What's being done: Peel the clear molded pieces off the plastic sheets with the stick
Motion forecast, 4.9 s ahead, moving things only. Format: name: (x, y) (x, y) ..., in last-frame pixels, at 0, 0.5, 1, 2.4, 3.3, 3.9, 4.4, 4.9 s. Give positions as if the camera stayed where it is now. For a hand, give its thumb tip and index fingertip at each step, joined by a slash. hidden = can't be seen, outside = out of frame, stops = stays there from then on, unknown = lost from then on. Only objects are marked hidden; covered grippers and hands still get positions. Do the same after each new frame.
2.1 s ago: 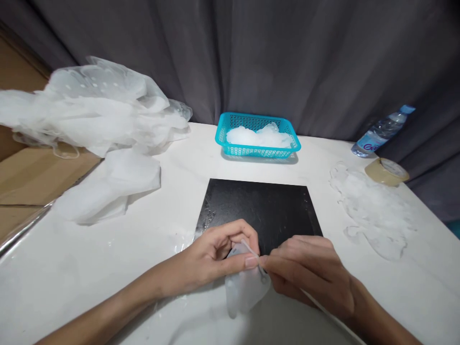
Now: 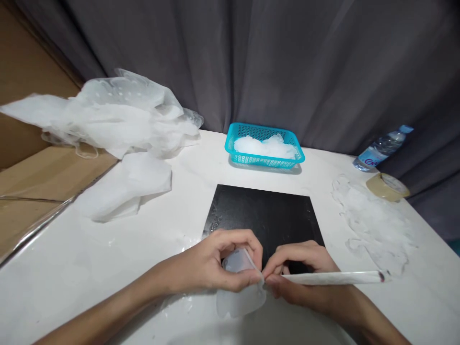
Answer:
white pointed stick: (334, 278) (323, 273) (320, 274) (323, 268) (325, 271) (303, 296) (307, 296) (308, 299)
clear molded piece with dots: (241, 287) (238, 284) (242, 284) (239, 287) (253, 235) (248, 245) (255, 242) (254, 247)
left hand: (262, 280)/(254, 274) (256, 283)/(254, 276) (257, 286)/(256, 280) (256, 283)/(255, 279) (252, 231)/(252, 219) (254, 246)/(259, 246) (253, 245)/(256, 245) (257, 254)/(262, 250)
right hand: (266, 285)/(263, 287) (260, 283)/(262, 287) (264, 287)/(265, 290) (264, 286)/(263, 287) (268, 242)/(269, 261) (270, 246)/(265, 243) (275, 244)/(271, 241) (275, 247)/(270, 246)

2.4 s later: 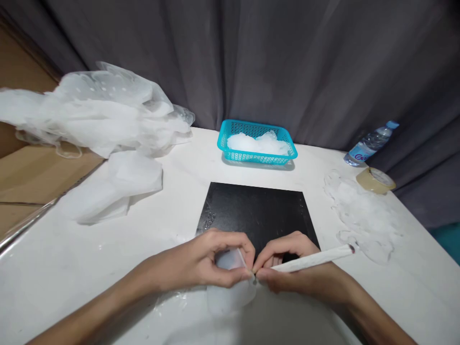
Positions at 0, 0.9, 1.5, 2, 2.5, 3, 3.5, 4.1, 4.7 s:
white pointed stick: (313, 260) (316, 262) (295, 288) (298, 287) stops
clear molded piece with dots: (232, 283) (245, 231) (241, 241) (248, 238) (247, 244) (250, 238) (247, 243) (250, 232) (245, 234)
left hand: (249, 278)/(248, 274) (245, 227)/(245, 216) (247, 243)/(252, 242) (246, 242)/(249, 241) (250, 249)/(254, 246) (243, 237)/(249, 236) (250, 247)/(257, 244) (243, 233)/(250, 234) (243, 238)/(251, 236)
right hand: (257, 281)/(256, 281) (261, 238)/(262, 256) (263, 242)/(258, 239) (267, 240)/(263, 237) (267, 243)/(263, 241) (270, 239)/(265, 236) (265, 243)/(262, 240) (270, 238)/(266, 236) (263, 242)/(262, 240)

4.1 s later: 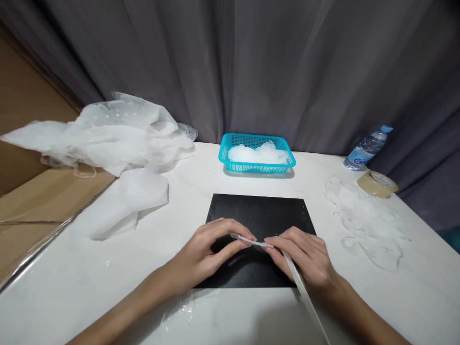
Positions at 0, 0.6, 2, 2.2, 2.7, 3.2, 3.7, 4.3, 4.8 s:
white pointed stick: (304, 294) (301, 295) hidden (339, 223) (298, 261) (315, 272) (329, 271) (308, 247) (301, 246)
clear molded piece with dots: (252, 241) (248, 243) (383, 216) hidden hidden hidden hidden hidden hidden
translucent molded plastic sheet: (129, 202) (129, 202) (129, 202) (124, 193) (147, 195) (260, 257) (261, 257) (250, 237) (231, 224)
left hand: (246, 242)/(253, 243) (247, 247)/(253, 245) (150, 187)/(124, 177) (141, 184)/(125, 188) (171, 176)/(166, 185) (249, 251)/(252, 237) (255, 249)/(248, 233) (226, 206)/(223, 211) (198, 180)/(190, 187)
right hand: (272, 246)/(267, 244) (266, 251)/(264, 248) (369, 201)/(374, 211) (328, 202)/(329, 204) (277, 227)/(276, 226) (274, 236)/(272, 239) (281, 232)/(266, 232) (297, 220)/(279, 207) (358, 206)/(376, 208)

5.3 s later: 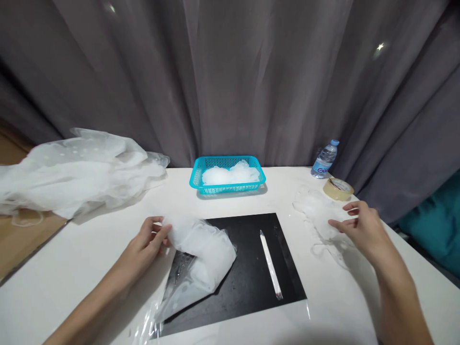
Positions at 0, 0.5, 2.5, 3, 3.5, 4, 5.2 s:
clear molded piece with dots: (341, 226) (246, 264) (241, 271) (237, 266) (235, 277) (239, 277) (242, 277)
translucent molded plastic sheet: (201, 259) (199, 246) stops
small dark snips: hidden hidden (334, 186) (281, 251) (275, 268) (275, 263) (283, 269)
left hand: (172, 222)/(168, 224) (259, 276)/(255, 248) (235, 270)/(231, 259) (228, 266)/(229, 269) (236, 276)/(239, 275) (241, 274)/(247, 273) (244, 280)/(246, 280)
right hand: (329, 217)/(344, 210) (256, 260)/(253, 248) (330, 172)/(333, 171) (260, 256)/(256, 246) (255, 271)/(258, 275) (254, 277)/(257, 274) (262, 281)/(260, 274)

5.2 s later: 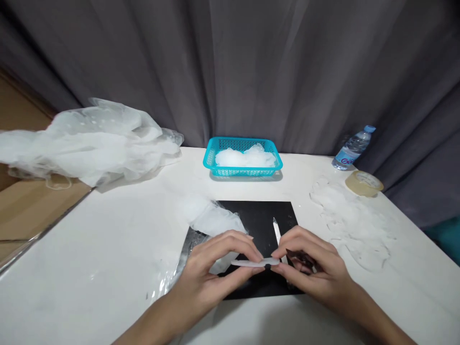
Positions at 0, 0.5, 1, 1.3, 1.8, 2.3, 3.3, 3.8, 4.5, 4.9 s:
clear molded piece with dots: (256, 263) (254, 266) (258, 271) (259, 265) (259, 274) stops
small dark snips: (302, 261) (303, 264) (307, 268) (303, 254) (282, 259) (285, 265) (283, 267) (283, 268) (282, 268) (288, 259)
left hand: (258, 266)/(261, 267) (256, 261)/(261, 261) (267, 280)/(272, 270) (257, 265)/(264, 266) (258, 269)/(264, 268) (259, 266)/(264, 268) (263, 270)/(266, 273) (264, 268)/(269, 274) (264, 273)/(268, 276) (262, 272)/(266, 275)
right hand: (276, 269)/(275, 262) (273, 272)/(272, 262) (276, 269)/(275, 265) (306, 263)/(275, 254) (287, 264)/(262, 259) (279, 270)/(264, 259) (281, 274)/(264, 259) (282, 274)/(263, 259) (282, 278)/(264, 256) (284, 264)/(268, 251)

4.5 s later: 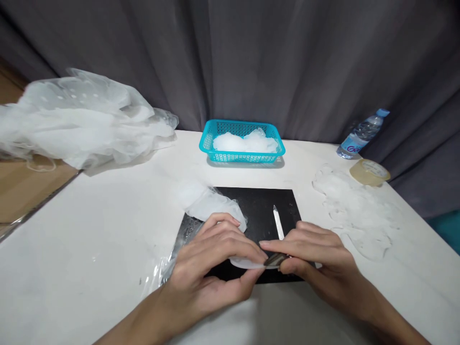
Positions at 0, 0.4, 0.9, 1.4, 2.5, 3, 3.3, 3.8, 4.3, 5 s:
white pointed stick: (280, 230) (280, 230) (280, 230) (280, 230) (280, 230) (280, 230) (277, 254) (284, 247) (285, 239) (285, 239)
clear molded piece with dots: (252, 264) (255, 262) (254, 260) (251, 260) (249, 228) (227, 137) hidden hidden hidden hidden
translucent molded plastic sheet: (211, 208) (211, 208) (211, 208) (211, 208) (211, 208) (211, 208) (190, 252) (184, 255) (176, 257) (197, 246)
small dark snips: (282, 259) (289, 249) (296, 207) (287, 196) (372, 170) hidden hidden hidden hidden hidden
left hand: (261, 264)/(266, 268) (259, 262)/(264, 266) (259, 255)/(264, 262) (249, 249)/(256, 250) (243, 225)/(239, 211) (236, 124)/(234, 116) (213, 199)/(226, 194) (211, 215)/(213, 209) (194, 259)/(184, 233) (194, 249)/(181, 242)
right hand: (282, 270)/(262, 246) (283, 255)/(266, 240) (293, 205)/(287, 198) (291, 197)/(289, 198) (371, 158)/(373, 161) (263, 223)/(271, 206) (272, 229)/(267, 201) (281, 216)/(276, 203) (220, 250)/(219, 234) (229, 291)/(216, 270)

